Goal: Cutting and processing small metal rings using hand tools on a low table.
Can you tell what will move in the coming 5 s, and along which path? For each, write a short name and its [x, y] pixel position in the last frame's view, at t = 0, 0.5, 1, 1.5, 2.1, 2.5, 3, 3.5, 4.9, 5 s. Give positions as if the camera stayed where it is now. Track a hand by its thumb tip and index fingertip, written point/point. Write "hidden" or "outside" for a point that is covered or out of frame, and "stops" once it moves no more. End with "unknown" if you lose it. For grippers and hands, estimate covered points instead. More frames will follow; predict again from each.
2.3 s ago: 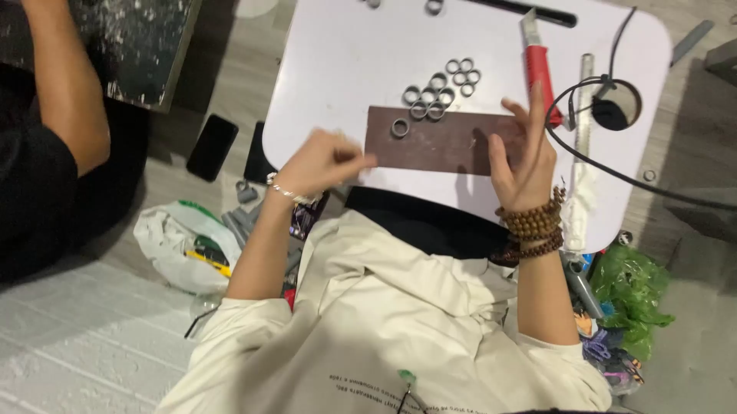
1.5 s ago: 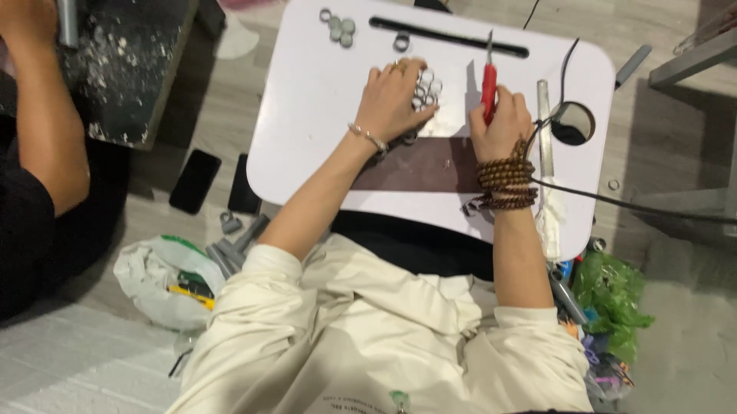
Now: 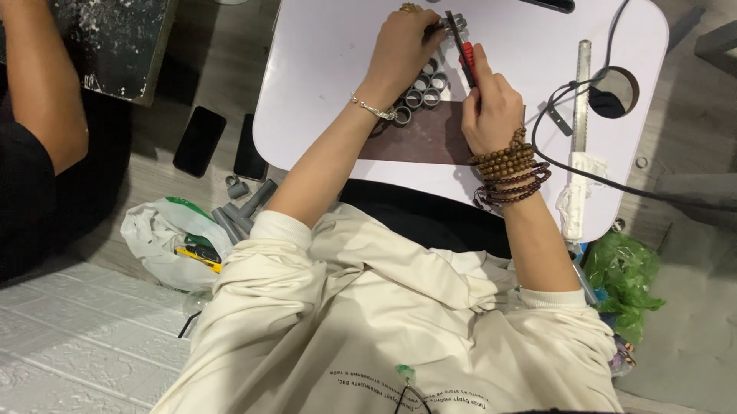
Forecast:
red utility knife: [468, 60] [466, 51] [468, 54] [467, 52] [474, 47] [473, 49] [473, 46] [486, 51] [413, 86] [378, 99]
small cluster of four joined gray rings: [453, 25] [459, 25] [461, 28] [456, 28] [460, 20] [455, 18] [460, 22] [446, 12] [463, 27] [472, 24]
left hand: [443, 33]/[438, 26] [444, 37]/[435, 37] [445, 37]/[442, 26] [442, 38]/[437, 35] [455, 27]/[451, 23] [451, 23]/[447, 24] [458, 29]/[454, 30] [440, 22]/[440, 20] [462, 31]/[455, 25] [464, 28]/[464, 21]
right hand: [478, 90]/[478, 44] [470, 85]/[480, 37] [468, 85]/[475, 40] [475, 82]/[478, 41] [481, 75]/[485, 34] [482, 79]/[485, 37] [482, 72]/[486, 33] [491, 78]/[502, 38] [432, 105]/[412, 70] [387, 120]/[380, 75]

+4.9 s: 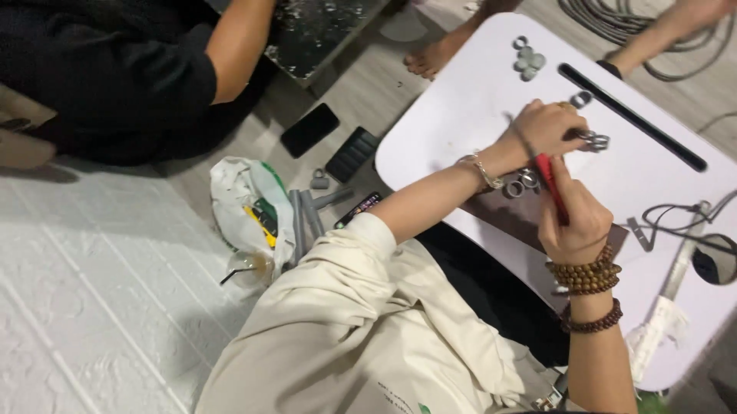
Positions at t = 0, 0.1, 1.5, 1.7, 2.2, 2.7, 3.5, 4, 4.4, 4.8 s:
red utility knife: [545, 170] [516, 168] [593, 149] [619, 141] [593, 150] [597, 151] [603, 156] stops
small cluster of four joined gray rings: [592, 140] [602, 141] [577, 118] [580, 118] [568, 120] [573, 120] [582, 120] [581, 118] [581, 121] [576, 128]
left hand: [586, 143]/[580, 136] [589, 141]/[590, 136] [578, 128]/[571, 125] [578, 130]/[570, 125] [578, 131]/[568, 127] [581, 130]/[573, 125] [586, 125]/[576, 126] [583, 125]/[576, 125] [584, 128]/[575, 129] [582, 135]/[577, 133]
right hand: [553, 192]/[554, 157] [514, 188]/[530, 150] [589, 178]/[612, 140] [607, 172]/[640, 137] [588, 176]/[611, 140] [594, 181]/[611, 139] [595, 175]/[616, 144] [594, 179]/[617, 146] stops

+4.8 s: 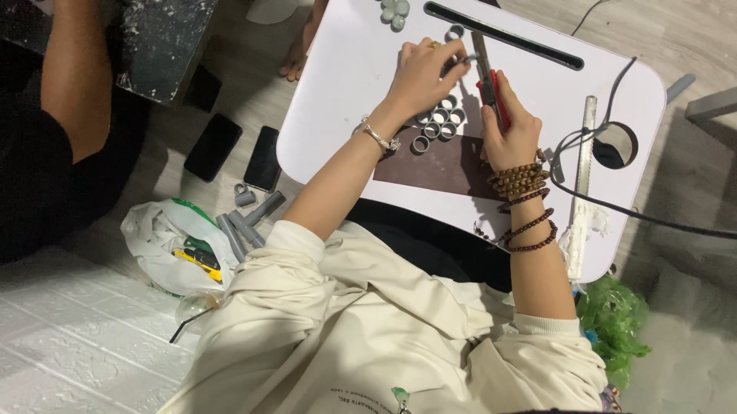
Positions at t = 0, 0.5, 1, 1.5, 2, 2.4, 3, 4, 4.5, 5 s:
small cluster of four joined gray rings: [463, 60] [462, 42] [467, 47] [469, 43] [464, 40] [465, 48] [470, 59] [450, 69] stops
left hand: [470, 65]/[466, 64] [465, 47]/[460, 49] [471, 53]/[467, 55] [466, 51]/[464, 52] [463, 46]/[462, 45] [464, 54]/[464, 44] [469, 62]/[467, 57] [455, 48]/[459, 68] [458, 50]/[459, 79] [462, 55]/[461, 73]
right hand: [488, 110]/[501, 69] [489, 101]/[498, 64] [489, 102]/[500, 65] [494, 95]/[504, 61] [495, 101]/[495, 65] [492, 103]/[496, 69] [498, 96]/[508, 65] [493, 103]/[494, 77] [486, 104]/[484, 82] [487, 106]/[484, 82]

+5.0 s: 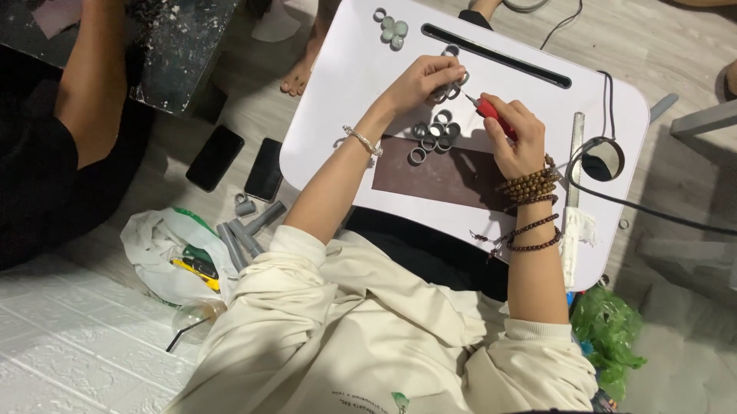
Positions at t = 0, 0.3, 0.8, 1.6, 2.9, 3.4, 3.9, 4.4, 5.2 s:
red utility knife: [488, 112] [488, 109] [486, 106] [509, 88] [485, 98] [500, 86] [488, 93] [484, 95] [476, 103]
small cluster of four joined gray rings: [450, 87] [451, 88] [449, 82] [460, 64] [470, 54] [459, 40] [462, 56] stops
left hand: [462, 71]/[460, 88] [464, 73]/[461, 90] [459, 66]/[455, 86] [455, 46]/[462, 68] [464, 66]/[466, 60] [463, 47]/[458, 35] [466, 64]/[469, 47] stops
right hand: [485, 119]/[483, 97] [484, 117]/[481, 95] [483, 115]/[482, 92] [516, 100]/[509, 80] [479, 113]/[485, 89] [503, 102]/[500, 75] [498, 104]/[499, 62] [494, 105]/[494, 63] [487, 114]/[483, 76]

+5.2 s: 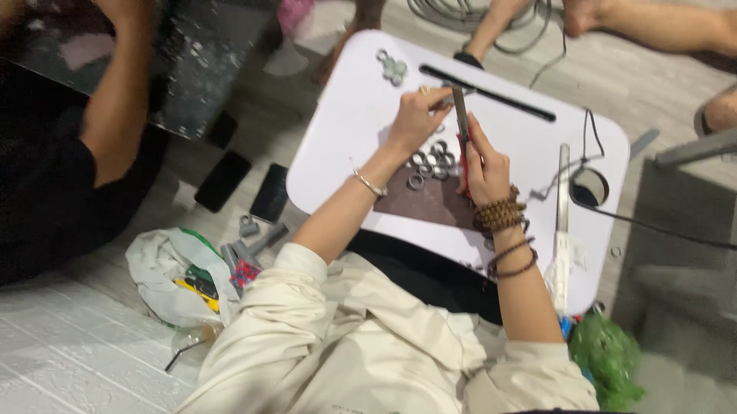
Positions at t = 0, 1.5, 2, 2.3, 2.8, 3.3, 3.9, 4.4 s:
red utility knife: [463, 136] [470, 128] [474, 136] [475, 135] [490, 127] [477, 130] [467, 130] [465, 135]
small cluster of four joined gray rings: [454, 97] [463, 96] [463, 96] [464, 93] [461, 88] [457, 85] [448, 76] [457, 93]
left hand: [452, 104]/[458, 92] [456, 109]/[461, 98] [457, 110]/[460, 104] [452, 110]/[465, 86] [451, 102]/[460, 76] [455, 102]/[456, 72] [443, 92]/[433, 58] [449, 97]/[456, 75]
right hand: [473, 146]/[468, 113] [469, 143]/[475, 108] [468, 142]/[475, 109] [469, 143]/[478, 112] [482, 141]/[493, 109] [475, 143]/[482, 113] [464, 146]/[477, 114] [463, 147]/[473, 116]

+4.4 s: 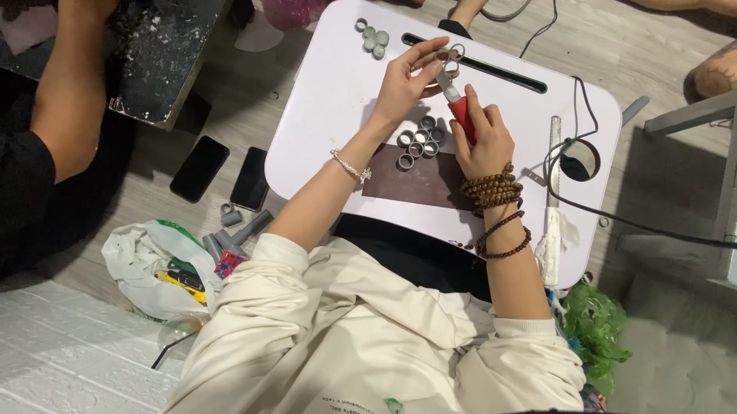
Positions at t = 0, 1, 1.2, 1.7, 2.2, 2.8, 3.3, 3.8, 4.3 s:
small cluster of four joined gray rings: [449, 61] [453, 62] [451, 63] [448, 66] [445, 69] [445, 71] [448, 71] [442, 73] [441, 75]
left hand: [440, 66]/[449, 40] [452, 79]/[456, 50] [452, 78]/[456, 51] [452, 76]/[452, 53] [454, 77]/[456, 55] [454, 77]/[457, 56] [455, 82]/[463, 54] [453, 78]/[458, 51] [453, 79]/[455, 55]

